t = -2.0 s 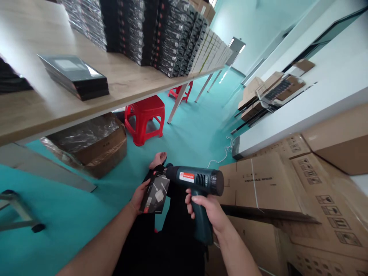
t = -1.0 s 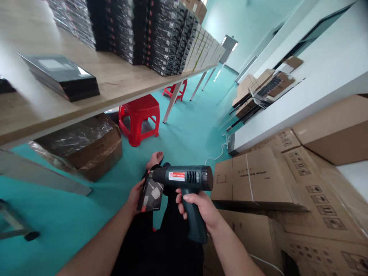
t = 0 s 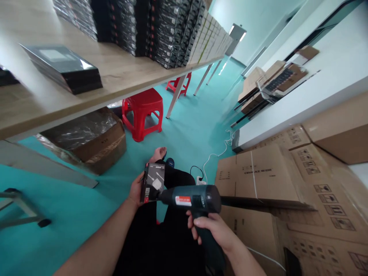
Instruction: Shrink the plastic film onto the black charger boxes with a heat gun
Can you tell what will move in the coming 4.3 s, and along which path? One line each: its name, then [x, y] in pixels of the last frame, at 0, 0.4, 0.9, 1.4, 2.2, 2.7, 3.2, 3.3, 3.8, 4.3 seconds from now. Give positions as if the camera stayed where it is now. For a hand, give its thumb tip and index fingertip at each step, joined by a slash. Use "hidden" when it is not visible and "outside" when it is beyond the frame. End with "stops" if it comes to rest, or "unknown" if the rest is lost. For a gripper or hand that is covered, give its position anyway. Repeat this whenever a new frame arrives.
dark teal heat gun: [194, 199] [201, 192] [189, 200] [187, 190] [196, 191] [197, 194] [205, 199] [204, 199] [200, 207] [205, 196]
black charger box in plastic film: [153, 183] [150, 180] [147, 181] [145, 179] [150, 180] [146, 175] [148, 178] [148, 178] [149, 179] [157, 188]
left hand: [147, 174]/[156, 175] [142, 173]/[150, 172] [142, 174]/[151, 174] [144, 174]/[151, 174] [141, 174]/[150, 173] [144, 179]/[147, 174] unknown
right hand: [198, 222]/[190, 216] [197, 214]/[189, 208] [188, 219]/[181, 211] [184, 212]/[179, 204] [191, 206]/[186, 202] [197, 214]/[188, 206] [205, 218]/[197, 212] [204, 219]/[196, 213] [202, 229]/[193, 219] [202, 214]/[195, 207]

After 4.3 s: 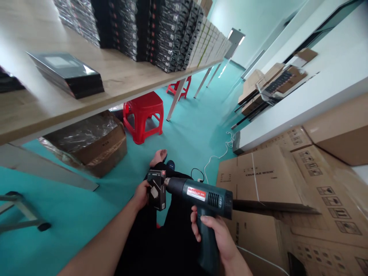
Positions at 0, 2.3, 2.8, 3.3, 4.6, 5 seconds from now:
dark teal heat gun: [204, 197] [205, 210] [206, 205] [205, 191] [184, 187] [194, 174]
black charger box in plastic film: [156, 189] [152, 183] [147, 183] hidden [151, 191] [153, 189]
left hand: [152, 185]/[155, 182] [148, 177]/[151, 179] [143, 173]/[154, 175] unknown
right hand: [202, 216]/[194, 208] [204, 234]/[195, 226] [205, 229]/[195, 221] [206, 205]/[198, 201] [184, 211]/[178, 206] [189, 187]/[185, 185]

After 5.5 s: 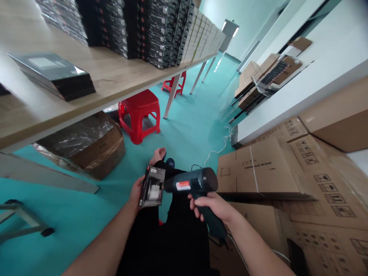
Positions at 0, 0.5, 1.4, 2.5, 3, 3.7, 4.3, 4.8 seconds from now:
dark teal heat gun: [194, 183] [186, 203] [194, 191] [210, 192] [206, 202] [200, 209] [206, 210] [204, 212]
left hand: [149, 174]/[157, 174] [147, 173]/[157, 172] [142, 175]/[150, 177] [144, 183]/[146, 176] [143, 184]/[145, 178] [143, 184]/[145, 179] [147, 183]/[150, 180] [147, 184]/[151, 181]
right hand: [196, 202]/[190, 198] [194, 224]/[185, 218] [190, 210]/[185, 204] [210, 208]/[202, 204] [207, 222]/[197, 217] [203, 230]/[194, 221] [208, 234]/[198, 226] [208, 239]/[198, 229]

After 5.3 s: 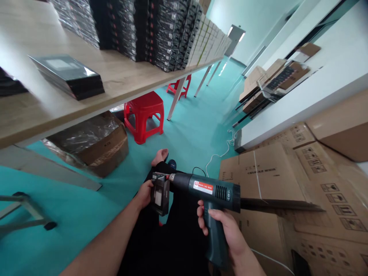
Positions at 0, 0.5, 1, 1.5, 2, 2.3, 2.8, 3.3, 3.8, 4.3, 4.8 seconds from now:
dark teal heat gun: [210, 192] [198, 204] [215, 196] [210, 196] [193, 205] [199, 208] [219, 192] [215, 190] [202, 188] [187, 194] [203, 187]
black charger box in plastic film: [160, 192] [153, 184] [162, 182] [162, 182] [148, 183] [148, 186] [165, 179] [166, 181] [162, 182] [155, 184] [163, 182]
left hand: [156, 186]/[159, 183] [149, 184]/[152, 180] [153, 184]/[158, 176] [154, 184]/[158, 176] [145, 178]/[151, 175] [137, 172]/[154, 175] [160, 183]/[163, 176] [158, 185]/[161, 177] [157, 185]/[162, 178] [157, 186]/[162, 179] [152, 185]/[158, 177]
right hand: [210, 210]/[201, 203] [201, 229]/[193, 223] [214, 216]/[206, 209] [209, 215]/[201, 209] [198, 232]/[188, 224] [203, 232]/[194, 225] [220, 208]/[211, 204] [215, 206]/[206, 201] [204, 208]/[197, 202] [189, 215]/[183, 207] [199, 202]/[193, 198]

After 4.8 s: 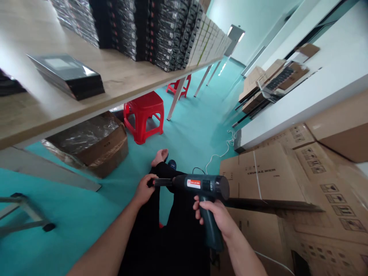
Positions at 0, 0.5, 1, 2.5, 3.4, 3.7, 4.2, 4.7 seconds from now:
dark teal heat gun: [202, 187] [202, 187] [191, 195] [188, 199] [196, 189] [173, 198] [183, 201] [190, 198]
black charger box in plastic film: [162, 182] [160, 182] [153, 184] [147, 183] [146, 186] [146, 188] [146, 191] [142, 184]
left hand: [151, 186]/[157, 178] [152, 185]/[157, 177] [154, 186]/[159, 180] [141, 181]/[144, 178] unknown
right hand: [198, 202]/[193, 199] [201, 203]/[196, 199] [188, 215]/[182, 207] [191, 224]/[184, 220] [195, 208]/[189, 203] [182, 217]/[178, 215] [193, 219]/[185, 215] [195, 216]/[187, 212]

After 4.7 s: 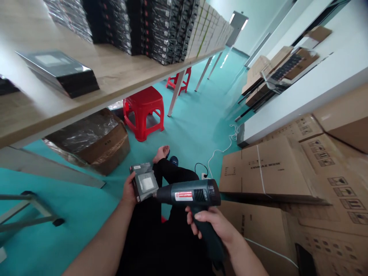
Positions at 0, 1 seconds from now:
dark teal heat gun: [192, 195] [181, 193]
right hand: [197, 213]/[189, 209] [182, 214]/[176, 207]

